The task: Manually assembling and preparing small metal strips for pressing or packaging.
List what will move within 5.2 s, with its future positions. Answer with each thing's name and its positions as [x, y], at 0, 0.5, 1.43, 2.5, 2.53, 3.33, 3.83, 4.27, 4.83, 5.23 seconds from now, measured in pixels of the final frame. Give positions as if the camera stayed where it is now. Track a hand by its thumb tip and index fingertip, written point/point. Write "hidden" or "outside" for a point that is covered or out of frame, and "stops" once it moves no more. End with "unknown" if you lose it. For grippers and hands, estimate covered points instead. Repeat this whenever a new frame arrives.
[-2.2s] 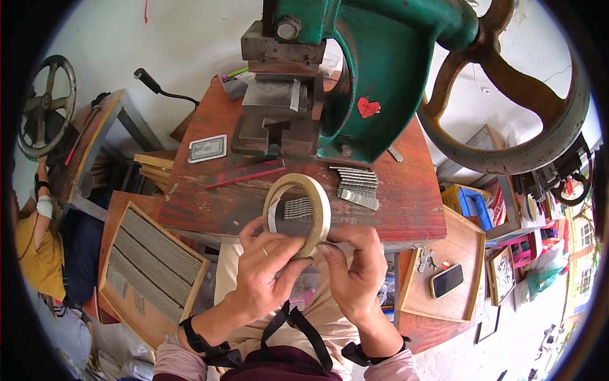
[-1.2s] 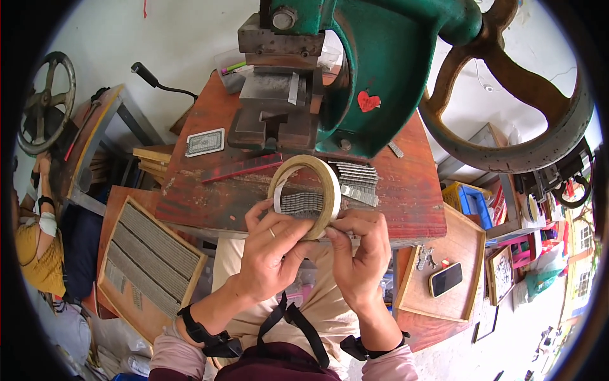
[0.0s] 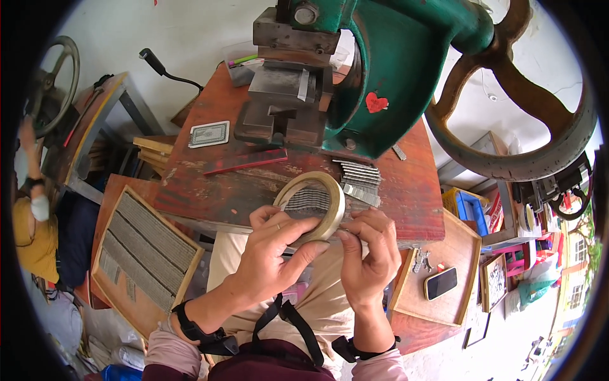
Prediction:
roll of white tape: [309, 209] [286, 188] [264, 201] [232, 190] [230, 186] [203, 176] stops
strip of white tape: hidden [328, 232] [303, 237] [270, 246] [270, 244] [328, 188] [272, 175] [270, 169] [323, 114] [309, 78]
left hand: [320, 248]/[321, 225] [294, 226]/[292, 204] [263, 237]/[275, 216] [237, 229]/[240, 202] [238, 228]/[240, 201] [276, 222]/[270, 191] [272, 179]/[277, 185] [267, 163]/[277, 174] [272, 137]/[264, 142] [302, 114]/[300, 85]
right hand: [338, 231]/[348, 222] [343, 246]/[354, 241] [327, 249]/[336, 244] [299, 268]/[304, 271] [302, 268]/[303, 270] [368, 208]/[364, 206] [307, 217]/[309, 190] [303, 223]/[293, 179] [348, 136]/[351, 125] [322, 93]/[320, 81]

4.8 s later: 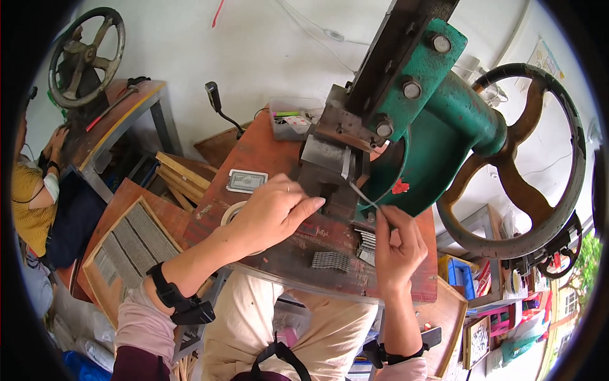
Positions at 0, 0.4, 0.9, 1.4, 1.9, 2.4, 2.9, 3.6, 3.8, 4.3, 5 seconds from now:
strip of white tape: [363, 195] [351, 155] [355, 153] [350, 153] [348, 156] [348, 157] [347, 157] [352, 160] [351, 160] [351, 160] [346, 161]
left hand: [318, 207]/[305, 206] [338, 187]/[340, 159] [338, 191]/[344, 159] [339, 189]/[337, 161] [339, 189]/[336, 160] [337, 190]/[337, 158] [337, 190]/[337, 155] [338, 192]/[346, 157] [338, 191]/[343, 157] [336, 192]/[342, 159] [332, 180]/[333, 169]
right hand: [378, 216]/[384, 210] [359, 172]/[361, 162] [361, 172]/[364, 163] [358, 171]/[361, 162] [355, 172]/[358, 163] [350, 174]/[354, 168] [349, 176]/[353, 168] [351, 186]/[351, 171] [351, 186]/[351, 172] [353, 189]/[349, 174] [366, 229]/[357, 210]

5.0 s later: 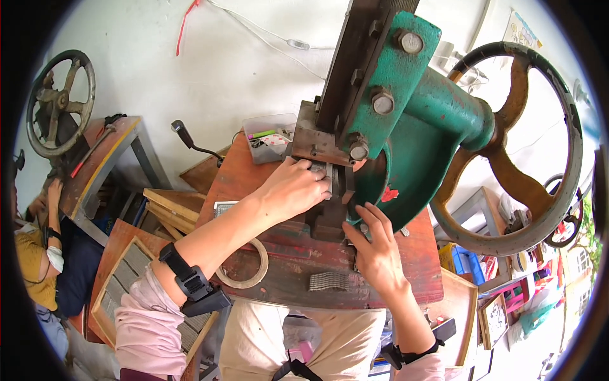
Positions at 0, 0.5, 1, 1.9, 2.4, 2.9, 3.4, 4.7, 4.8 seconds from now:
roll of white tape: [241, 262] [241, 262] [241, 262] [231, 258] [255, 122] [259, 132] stops
wavy stack of metal strips: [328, 281] [328, 281] [328, 281] [328, 281] [328, 281] [328, 281] [330, 281] [326, 167] [326, 167]
long dark red bar: [287, 251] [287, 251] [287, 251] [287, 251] [287, 251] [287, 251] [287, 251] [303, 175] [304, 177]
left hand: [318, 197]/[318, 186] [322, 196]/[328, 173] [317, 195]/[326, 171] [225, 284]/[222, 269] [255, 139]/[257, 130] [275, 238]/[273, 218] [315, 291]/[324, 268] [287, 187]/[280, 165] [289, 182]/[281, 159]
right hand: [360, 243]/[348, 226] [379, 277]/[371, 264] [379, 283]/[374, 271] [382, 277]/[378, 268] [381, 287]/[377, 277] [367, 285]/[373, 270] [340, 290]/[345, 261] [339, 186]/[357, 158] [337, 192]/[355, 162]

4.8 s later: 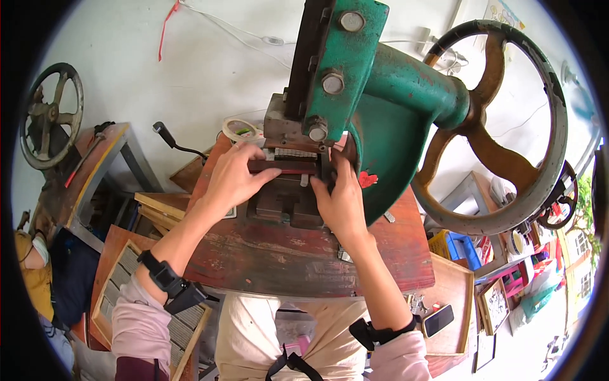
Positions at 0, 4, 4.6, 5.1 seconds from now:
wavy stack of metal strips: [296, 154] [296, 154] [303, 155] [250, 212]
long dark red bar: [284, 167] [263, 242] stops
large handwheel of the green press: [487, 125] hidden hidden [483, 137]
left hand: [271, 174]/[263, 152] [254, 231]/[247, 213] [299, 172]/[288, 148] [266, 226]/[246, 218]

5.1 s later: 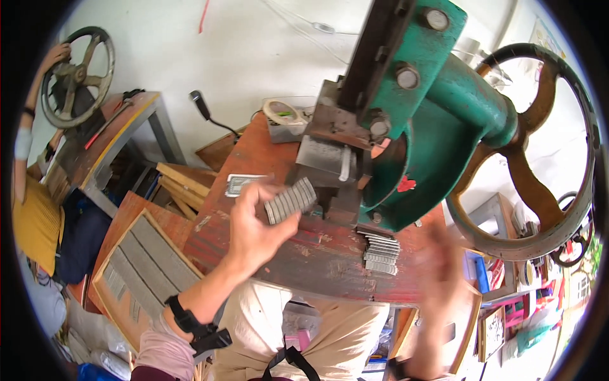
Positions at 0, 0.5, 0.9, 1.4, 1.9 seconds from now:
wavy stack of metal strips: [290, 201] [317, 299] [323, 303] [330, 310] [328, 297]
left hand: [296, 216]/[276, 205] [310, 307]/[300, 300] [317, 311]/[305, 305] [319, 314]/[315, 310] [322, 305]/[308, 292]
right hand: [432, 244]/[441, 218] [316, 293]/[326, 268] [330, 288]/[334, 267] [355, 282]/[338, 274] [339, 295]/[343, 265]

